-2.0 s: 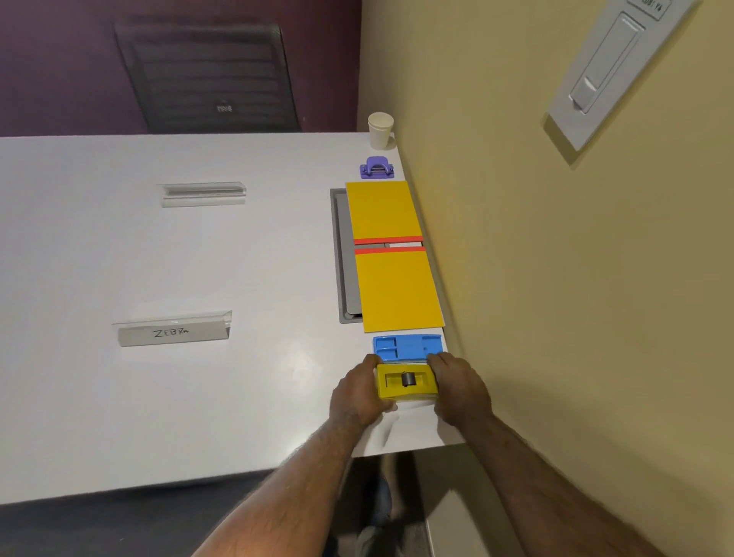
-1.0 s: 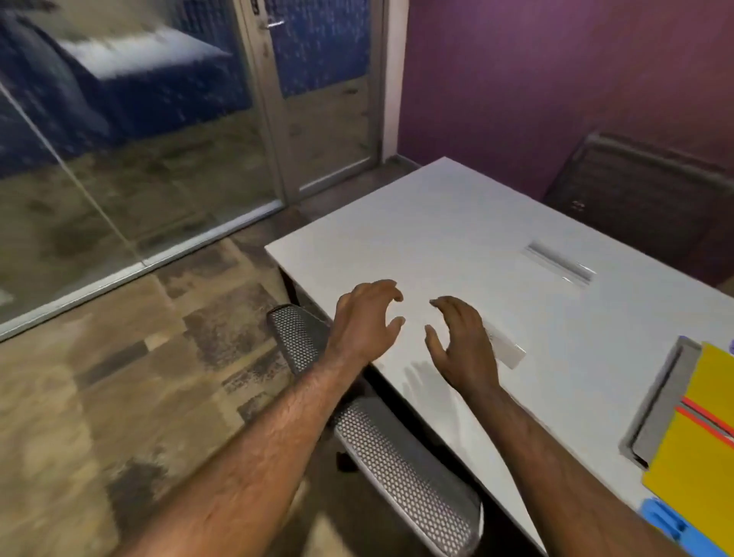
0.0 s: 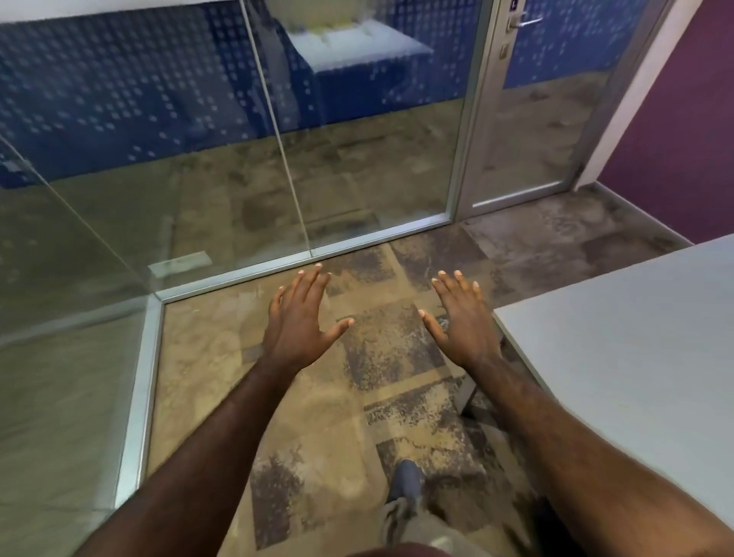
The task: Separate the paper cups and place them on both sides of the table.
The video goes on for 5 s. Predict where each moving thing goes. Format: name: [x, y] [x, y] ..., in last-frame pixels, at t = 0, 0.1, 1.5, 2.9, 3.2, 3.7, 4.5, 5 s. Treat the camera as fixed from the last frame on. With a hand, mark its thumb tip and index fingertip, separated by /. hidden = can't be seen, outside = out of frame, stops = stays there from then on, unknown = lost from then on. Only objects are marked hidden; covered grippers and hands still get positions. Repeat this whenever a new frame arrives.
left hand: [351, 321]/[326, 275] [358, 290]/[335, 247] [559, 128]/[572, 103] outside outside outside outside unknown
right hand: [424, 311]/[437, 282] [422, 285]/[434, 261] [590, 134]/[615, 129] outside outside outside outside unknown

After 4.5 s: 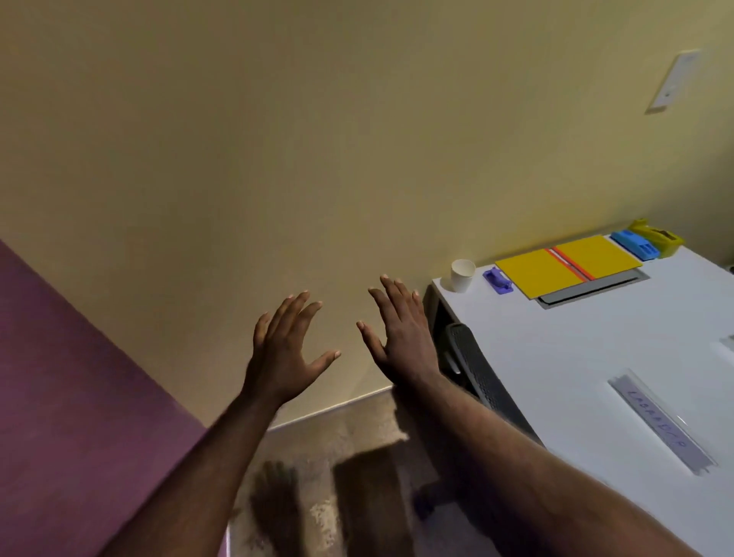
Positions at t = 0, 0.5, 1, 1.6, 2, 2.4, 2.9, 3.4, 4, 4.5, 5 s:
white paper cup: [462, 270] [462, 270] [462, 270] [464, 270] [465, 274] [472, 264] [486, 256] [615, 371] outside outside outside
white paper cup: [460, 279] [460, 279] [460, 279] [455, 281] [455, 284] [456, 272] [472, 266] [576, 365] outside outside outside
left hand: [338, 349]/[321, 301] [385, 275]/[386, 242] [434, 273]/[434, 250] [458, 279]/[451, 260] [460, 281]/[462, 261] [459, 273]/[465, 249] [463, 261]/[473, 232] [566, 376]/[619, 335] outside outside outside
right hand: [366, 318]/[376, 287] [424, 248]/[439, 233] [465, 255]/[480, 242] [461, 265]/[483, 257] [457, 266]/[480, 260] [456, 249]/[484, 243] [450, 233]/[495, 222] [549, 330]/[668, 348] outside outside outside

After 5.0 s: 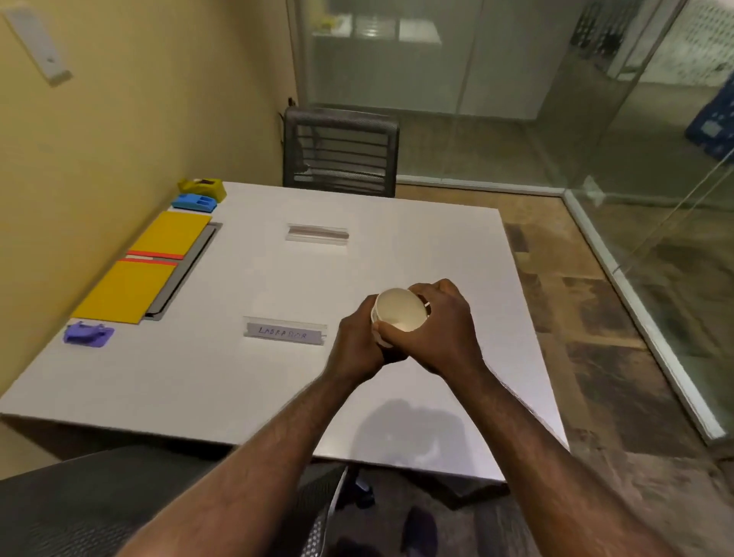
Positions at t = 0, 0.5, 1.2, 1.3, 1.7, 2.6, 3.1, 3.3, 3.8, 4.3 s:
white paper cup: [399, 311] [374, 294] [354, 326] [354, 328] stops
white paper cup: [384, 328] [326, 324] [292, 337] [294, 337] [299, 341] [490, 371] [717, 406] outside outside [651, 203]
left hand: [405, 349]/[391, 305] [351, 339]/[320, 309] [322, 347]/[287, 320] [324, 347]/[288, 320] [330, 349]/[290, 325] [511, 401]/[496, 354] [724, 439]/[701, 389] outside outside [658, 219]/[636, 197]
right hand: [376, 322]/[404, 291] [366, 301]/[378, 277] [353, 336]/[359, 309] [352, 338]/[358, 312] [350, 338]/[362, 297] [498, 382]/[505, 359] [707, 416]/[721, 387] outside outside [647, 209]/[651, 192]

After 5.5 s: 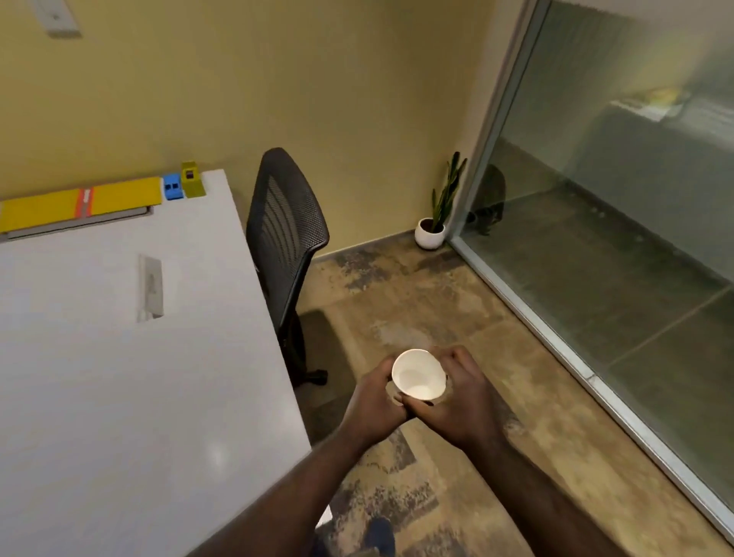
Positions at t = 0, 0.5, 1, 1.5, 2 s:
white paper cup: [419, 376] [367, 293] [292, 284] [194, 294] [149, 310]
left hand: [426, 401]/[419, 356] [373, 309]/[357, 279] [312, 300]/[285, 275] [237, 355]/[183, 364] [230, 364]/[173, 376]
right hand: [400, 396]/[424, 355] [359, 310]/[358, 274] [295, 300]/[278, 271] [193, 308]/[183, 283] [154, 321]/[137, 298]

